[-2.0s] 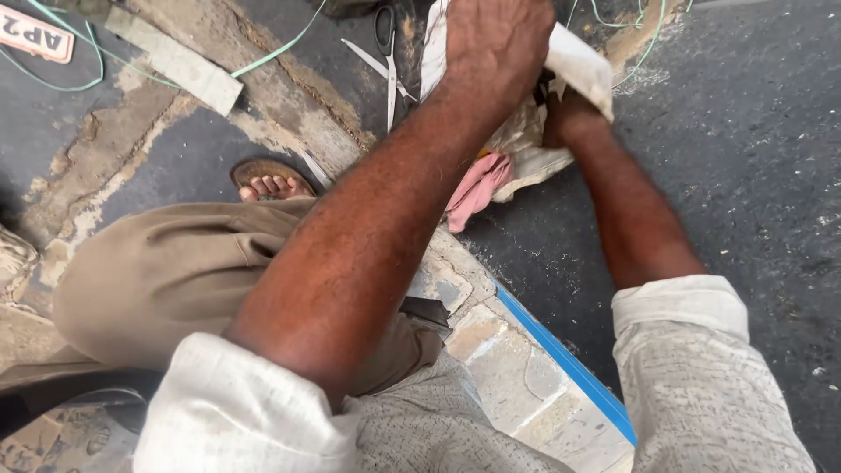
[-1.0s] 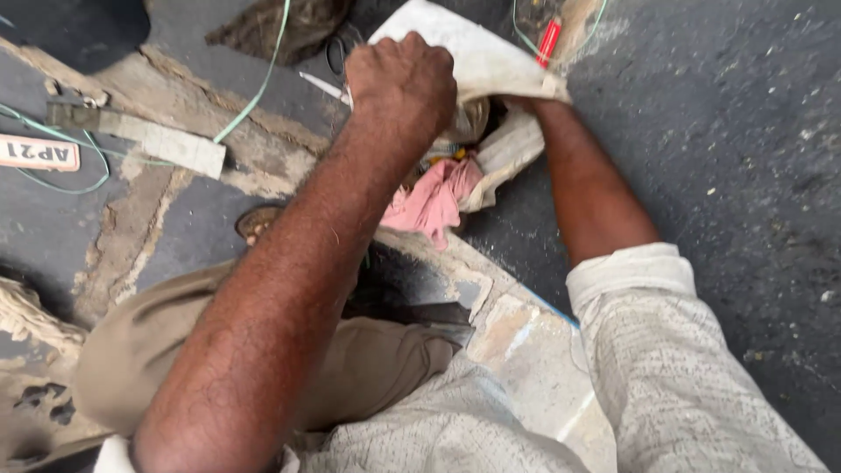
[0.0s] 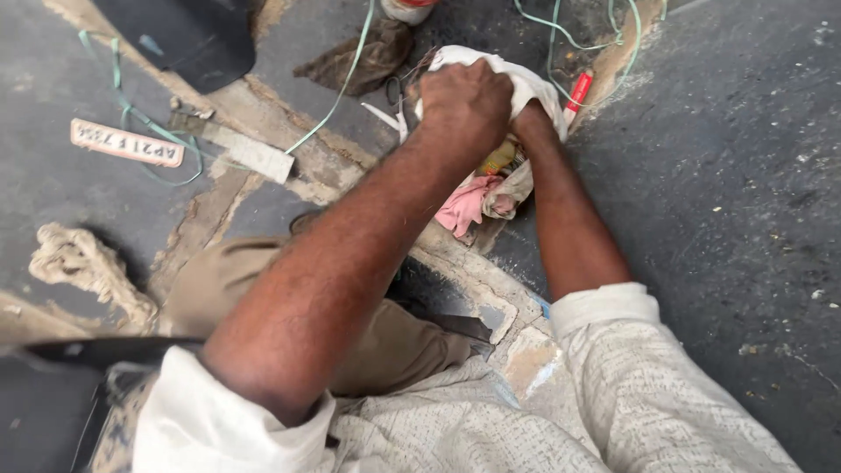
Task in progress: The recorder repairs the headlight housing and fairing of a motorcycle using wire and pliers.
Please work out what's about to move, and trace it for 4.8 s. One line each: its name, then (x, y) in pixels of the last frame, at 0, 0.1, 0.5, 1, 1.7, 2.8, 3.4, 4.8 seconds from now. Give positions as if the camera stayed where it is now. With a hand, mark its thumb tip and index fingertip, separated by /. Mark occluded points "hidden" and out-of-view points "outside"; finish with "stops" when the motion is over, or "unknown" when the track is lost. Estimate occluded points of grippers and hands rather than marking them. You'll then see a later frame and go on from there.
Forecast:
white plastic sack: (506, 116) (536, 133) (500, 67) stops
black headlight fairing: (79, 414) (79, 414) (79, 414) (79, 414) (201, 387) (233, 219) (209, 215) (143, 198)
left hand: (494, 115)/(487, 106) (519, 85)/(516, 81) (465, 95)/(469, 54) (345, 118)/(345, 61) outside (173, 311)/(162, 303) (156, 295)/(156, 294) (59, 359)/(38, 374)
right hand: (491, 121)/(495, 117) (490, 114)/(488, 107) (454, 124)/(458, 107) (382, 130)/(389, 99) (158, 371)/(179, 329) (255, 181)/(245, 168) (223, 154)/(212, 134) (109, 257)/(113, 215)

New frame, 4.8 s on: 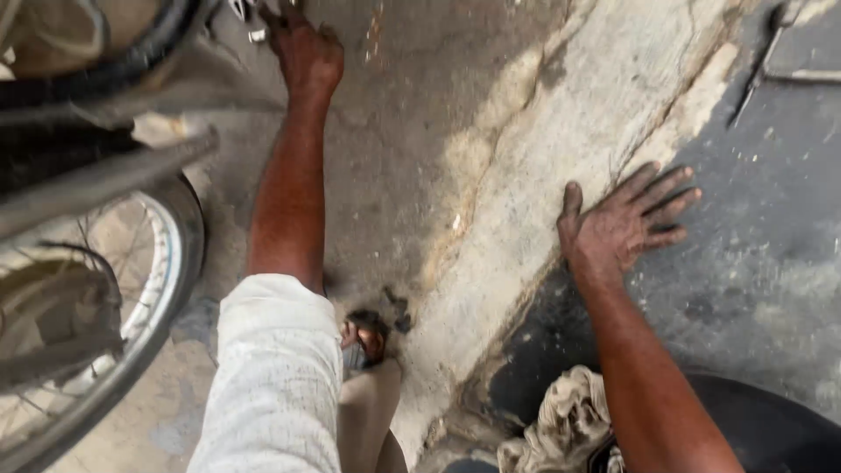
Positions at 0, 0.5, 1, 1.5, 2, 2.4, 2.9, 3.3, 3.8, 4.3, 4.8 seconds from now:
black headlight fairing: (742, 431) (742, 431) (742, 431) (742, 431) (742, 431) (742, 431) (668, 431) outside hidden outside outside
red-handled pliers: hidden hidden hidden (313, 13) (472, 471) outside outside outside hidden hidden outside
left hand: (332, 27)/outside (313, 13)/outside (320, 33)/(297, 14) (329, 39)/(327, 37) outside/(414, 459) outside (544, 415)/(545, 374) outside outside outside outside
right hand: (573, 188)/(662, 173) (583, 263)/(668, 250) (601, 254)/(693, 239) (571, 186)/(657, 166) (531, 201)/(563, 190) outside outside outside unknown

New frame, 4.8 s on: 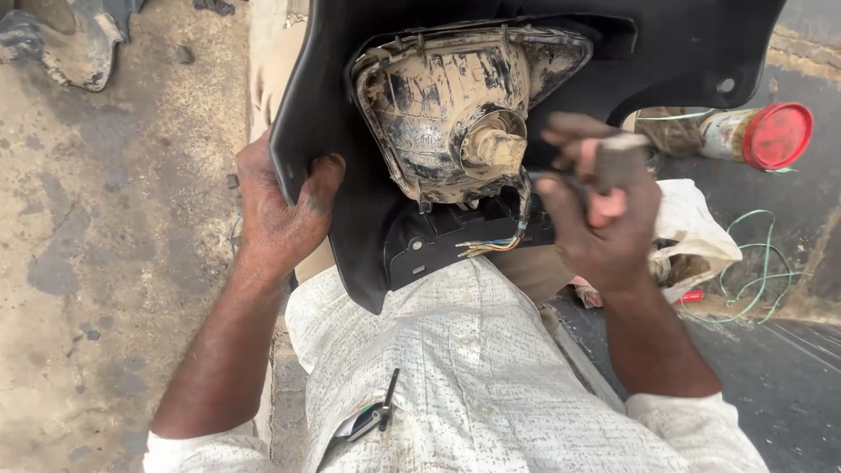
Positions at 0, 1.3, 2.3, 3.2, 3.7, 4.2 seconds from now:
black headlight fairing: (480, 118) (451, 185) (375, 194) (385, 227) stops
tangled thin metal wire: hidden hidden hidden outside outside (414, 10)
left hand: (322, 165)/(331, 157) (402, 91)/(413, 80) (369, 13)/(378, 24) outside (462, 1)/outside outside
right hand: (548, 179)/(569, 163) (577, 173)/(579, 169) (569, 216)/(573, 213) outside outside (545, 155)/(559, 150)

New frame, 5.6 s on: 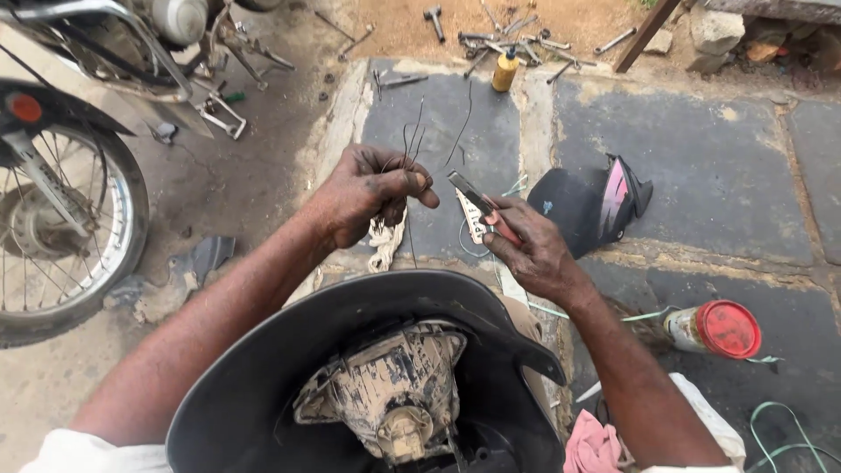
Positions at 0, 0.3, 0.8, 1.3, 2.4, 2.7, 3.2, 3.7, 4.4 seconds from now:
red-handled pliers: (484, 210) (473, 209) (503, 208) (503, 198) (490, 214) (480, 212) (483, 229) (465, 211) (464, 209)
tangled thin metal wire: (414, 158) (407, 154) (397, 151) (396, 136) (406, 136) (399, 134) (401, 134) (407, 143) (409, 142)
left hand: (421, 180)/(425, 183) (423, 186)/(422, 189) (392, 135)/(402, 151) (399, 122)/(403, 126) (421, 156)/(418, 123) (417, 150)/(413, 123) (414, 148)/(412, 123) (428, 170)/(424, 136) (432, 171)/(427, 142)
right hand: (485, 239)/(482, 208) (474, 239)/(472, 209) (492, 227)/(503, 234) (499, 213)/(491, 216) (493, 240)/(480, 223) (483, 243)/(474, 231) (483, 258)/(475, 247) (468, 238)/(461, 227) (465, 230)/(467, 218)

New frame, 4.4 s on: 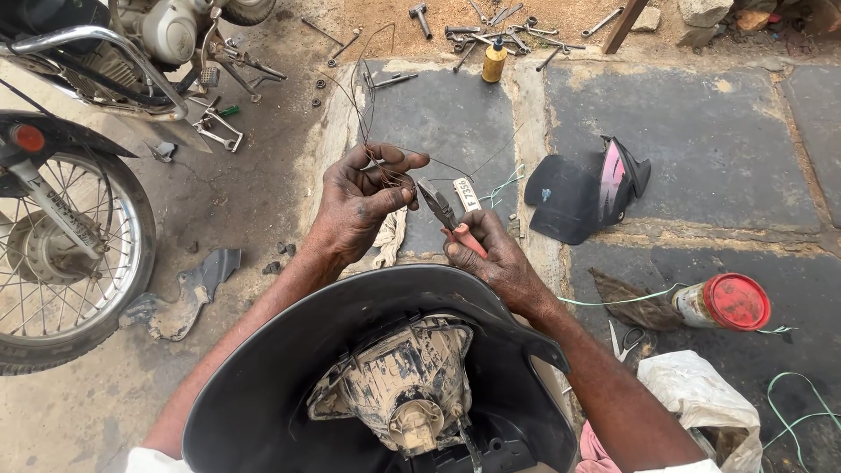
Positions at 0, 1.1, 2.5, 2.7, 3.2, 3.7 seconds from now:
red-handled pliers: (449, 221) (444, 204) (450, 226) (444, 229) (459, 239) (520, 251)
tangled thin metal wire: (381, 160) (383, 157) (390, 183) (380, 191) (369, 210) (444, 244)
left hand: (409, 190)/(401, 158) (414, 190)/(401, 177) (412, 209)/(405, 201) (407, 201)/(400, 196) (393, 224)/(386, 219) (446, 270)/(434, 247)
right hand: (452, 246)/(454, 230) (444, 227)/(458, 205) (452, 245)/(459, 226) (438, 262)/(443, 240) (439, 271)/(434, 243) (519, 284)/(528, 255)

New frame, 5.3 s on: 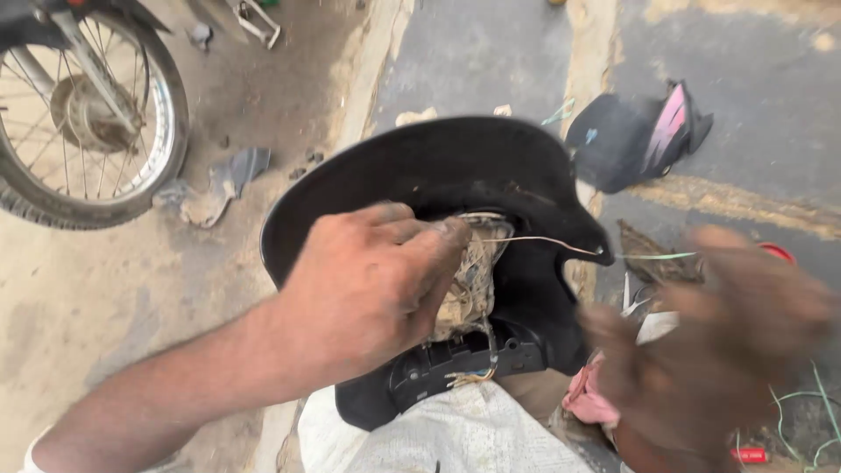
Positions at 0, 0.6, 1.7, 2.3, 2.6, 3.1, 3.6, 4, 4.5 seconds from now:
short piece of wire: (526, 240) (474, 229) (444, 230) (445, 229) (446, 231) (450, 239) (458, 258) (466, 271) (450, 262)
left hand: (447, 265)/(459, 235) (451, 231)/(437, 223) (427, 206)/(433, 211) (432, 190)/(437, 192) (433, 188)/(433, 194) (435, 234)/(468, 205) (445, 230)/(466, 223) (456, 233)/(471, 233) (443, 229)/(446, 226)
right hand: (712, 223)/(737, 211) (490, 247)/(506, 244) (462, 248)/(455, 234) (457, 255)/(446, 243) (458, 260)/(444, 246) (483, 275)/(461, 267) (485, 282)/(462, 277) (480, 292)/(465, 271) (463, 280)/(459, 270)

